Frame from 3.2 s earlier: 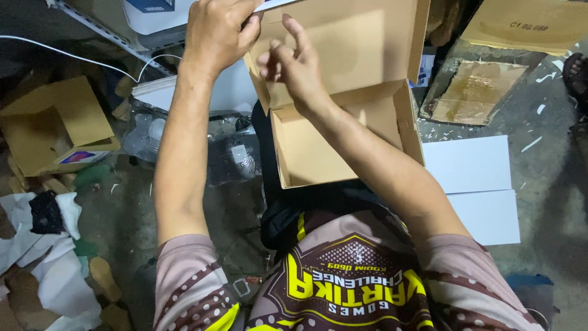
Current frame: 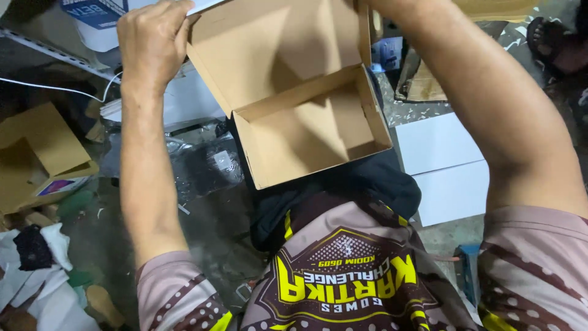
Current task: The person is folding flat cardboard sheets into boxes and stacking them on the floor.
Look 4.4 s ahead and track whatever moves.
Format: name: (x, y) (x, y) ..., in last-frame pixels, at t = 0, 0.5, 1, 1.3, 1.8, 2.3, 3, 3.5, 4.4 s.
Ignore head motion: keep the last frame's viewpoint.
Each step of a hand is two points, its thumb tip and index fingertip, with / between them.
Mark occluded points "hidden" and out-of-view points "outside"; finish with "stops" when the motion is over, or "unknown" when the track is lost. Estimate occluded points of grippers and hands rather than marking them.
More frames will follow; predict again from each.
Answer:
white cardboard box with hinged lid: (299, 92) (291, 86) (294, 88) (292, 91) (294, 91) (294, 91) (302, 108) (305, 111) (300, 113)

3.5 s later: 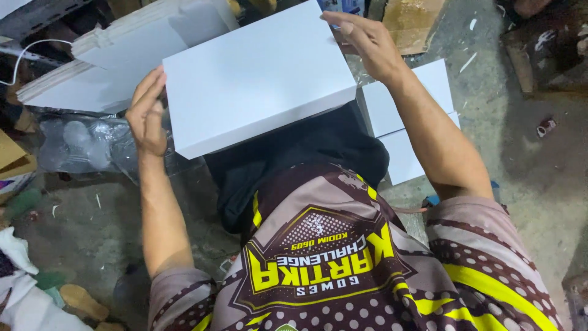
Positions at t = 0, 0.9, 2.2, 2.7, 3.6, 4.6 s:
white cardboard box with hinged lid: (260, 78) (255, 81) (247, 41) stops
left hand: (160, 105)/(164, 77) (191, 116)/(170, 85) (207, 84)/(174, 67) (204, 89)/(172, 72) (202, 93)/(175, 73) (169, 53)/(156, 32)
right hand: (344, 32)/(325, 17) (327, 67)/(325, 27) (308, 52)/(320, 21) (235, 128)/(232, 89) (337, 64)/(333, 48) (325, 10)/outside

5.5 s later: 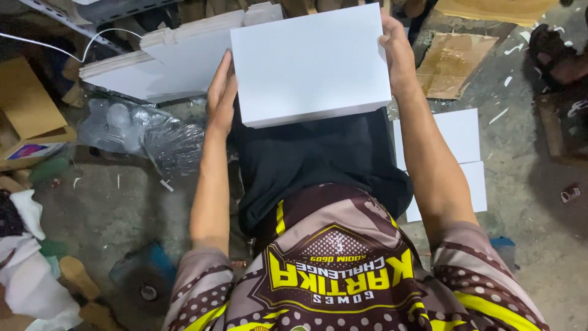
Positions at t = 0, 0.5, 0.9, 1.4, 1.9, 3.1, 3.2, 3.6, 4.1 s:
white cardboard box with hinged lid: (311, 64) (283, 45) (260, 31) (286, 17) (297, 0) (319, 49) (323, 54) (305, 32) (299, 34)
left hand: (236, 85)/(228, 56) (208, 72)/(208, 59) (172, 9)/outside (185, 27)/(185, 7) (223, 41)/(203, 24) (209, 60)/(229, 49) (216, 66)/(237, 58) (224, 67)/(236, 61) (242, 69)/(248, 59)
right hand: (381, 38)/(375, 18) (371, 31)/(369, 8) (348, 61)/(351, 30) (388, 11)/(392, 0) outside outside outside outside outside

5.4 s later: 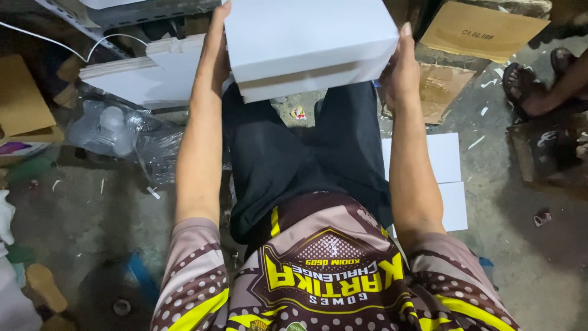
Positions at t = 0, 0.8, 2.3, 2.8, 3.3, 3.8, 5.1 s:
white cardboard box with hinged lid: (311, 44) (338, 43) (362, 45) (355, 48) (432, 54) (531, 117) (461, 160)
left hand: (227, 10)/(245, 21) (233, 6)/(250, 22) (227, 8)/(248, 16) (231, 18)/(252, 22) (297, 35)/(303, 32) (399, 93)/(392, 78) (236, 79)/(235, 74)
right hand: (405, 30)/(376, 33) (266, 119)/(269, 80) (406, 71)/(386, 42) (397, 54)/(388, 45) (428, 75)/(452, 72) (463, 135)/(472, 130) (432, 180)/(438, 177)

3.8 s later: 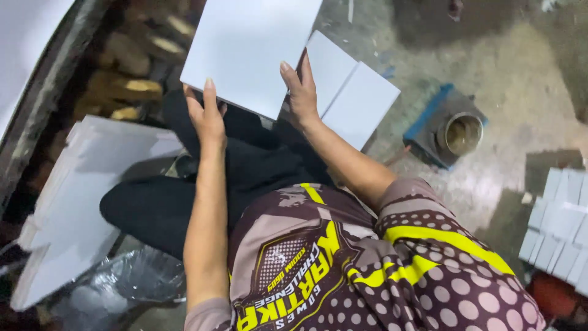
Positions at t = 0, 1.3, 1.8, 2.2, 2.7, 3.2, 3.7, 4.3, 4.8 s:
white cardboard box with hinged lid: (250, 48) (323, 65) (322, 68) (312, 74) (265, 93) stops
flat die-cut cardboard sheet: (78, 207) (78, 207) (78, 207) (78, 207) (78, 207) (78, 207) (78, 207) (78, 207) (90, 221)
left hand: (208, 85)/(195, 76) (95, 212)/(99, 202) (101, 210)/(102, 201) (97, 215)/(95, 206) (117, 200)/(104, 198) (136, 187)/(108, 186) (116, 165)/(72, 168) (123, 167)/(82, 166) (104, 174)/(92, 169)
right hand: (284, 64)/(295, 43) (334, 90)/(339, 79) (334, 95)/(337, 83) (334, 86)/(348, 85) (205, 79)/(192, 64) (175, 133)/(157, 117) stops

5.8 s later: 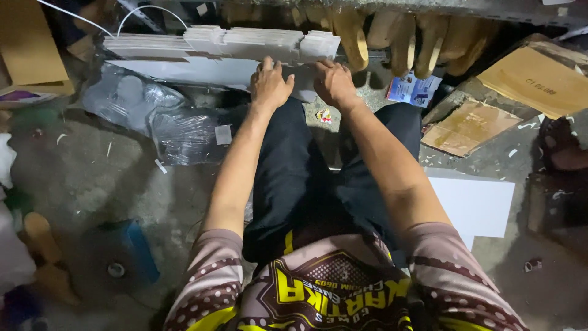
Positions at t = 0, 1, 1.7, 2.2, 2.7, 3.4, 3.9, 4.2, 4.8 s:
flat die-cut cardboard sheet: (219, 74) (217, 75) (211, 88) (216, 93) (280, 110) (374, 98) (385, 80) (355, 76) (338, 84)
left hand: (293, 75)/(278, 63) (289, 74)/(277, 74) (238, 72)/(233, 88) (204, 94)/(208, 100) (246, 170)/(235, 142) (306, 177)/(299, 135) (283, 47)/(284, 39) (259, 49)/(260, 40) (251, 55)/(249, 48)
right hand: (315, 79)/(312, 63) (307, 79)/(310, 46) (302, 88)/(304, 92) (296, 84)/(294, 87) (438, 160)/(444, 145) (508, 172)/(510, 146) (373, 160)/(378, 148) (341, 162)/(343, 155) (342, 164)/(336, 163)

